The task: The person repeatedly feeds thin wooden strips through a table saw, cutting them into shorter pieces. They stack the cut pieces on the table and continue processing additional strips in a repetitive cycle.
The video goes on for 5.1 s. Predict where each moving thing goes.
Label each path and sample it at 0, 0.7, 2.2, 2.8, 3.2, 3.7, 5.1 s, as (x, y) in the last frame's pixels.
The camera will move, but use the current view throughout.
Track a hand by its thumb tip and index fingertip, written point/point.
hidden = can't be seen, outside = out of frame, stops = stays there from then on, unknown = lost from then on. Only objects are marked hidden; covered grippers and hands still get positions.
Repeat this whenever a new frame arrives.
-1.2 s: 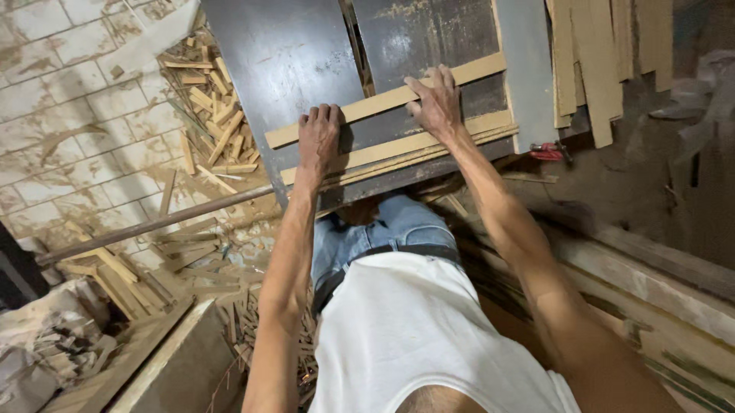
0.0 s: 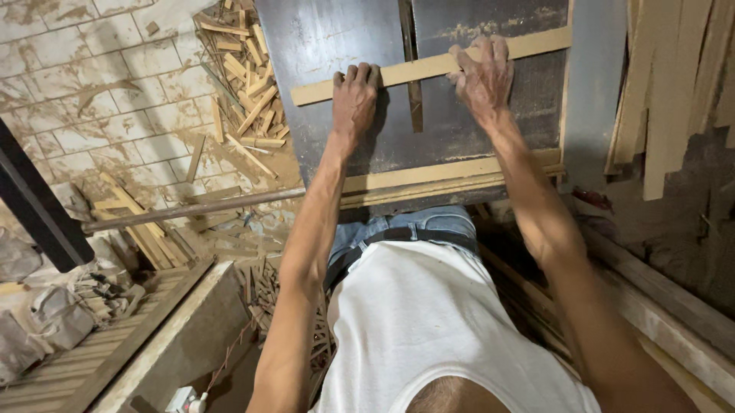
long thin wooden strip: (431, 68) (509, 77) hidden hidden hidden hidden hidden
bunch of long thin wooden strips: (436, 186) (436, 186) (435, 182) (427, 163) (418, 116) (422, 113) (429, 79)
short wooden offcut: hidden (349, 129) (340, 168) stops
left hand: (374, 81)/(377, 59) (357, 123)/(356, 98) (387, 195)/(387, 166) (374, 162)/(372, 145) (360, 119)/(364, 105) (364, 132)/(362, 102) (368, 97)/(372, 72)
right hand: (451, 67)/(450, 45) (504, 67)/(509, 63) (481, 177)/(477, 152) (477, 144)/(470, 140) (476, 102)/(458, 99) (482, 99)/(468, 85) (473, 76)/(469, 57)

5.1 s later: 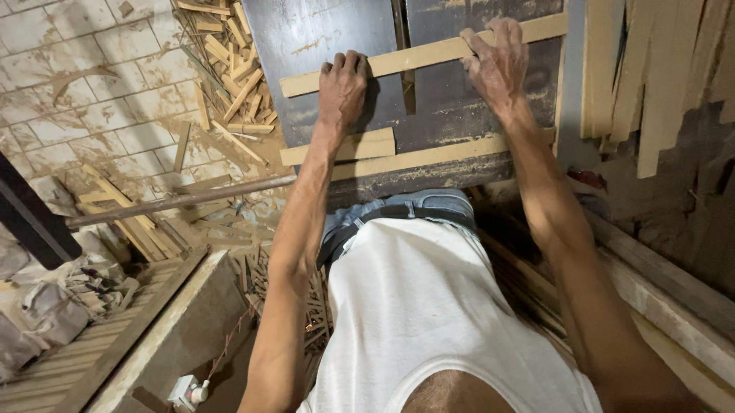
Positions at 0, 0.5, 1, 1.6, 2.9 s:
bunch of long thin wooden strips: (423, 55) (423, 28) (520, 35) (607, 25) hidden
short wooden offcut: hidden hidden (326, 80) (297, 128) (366, 290)
left hand: (359, 77)/(362, 49) (356, 44)/(359, 19) (338, 78)/(336, 57) (307, 132)/(290, 113) (366, 288)/(370, 290)
right hand: (467, 52)/(463, 31) (458, 22)/outside (530, 41)/(536, 31) (587, 50)/(606, 38) (195, 238)/(195, 239)

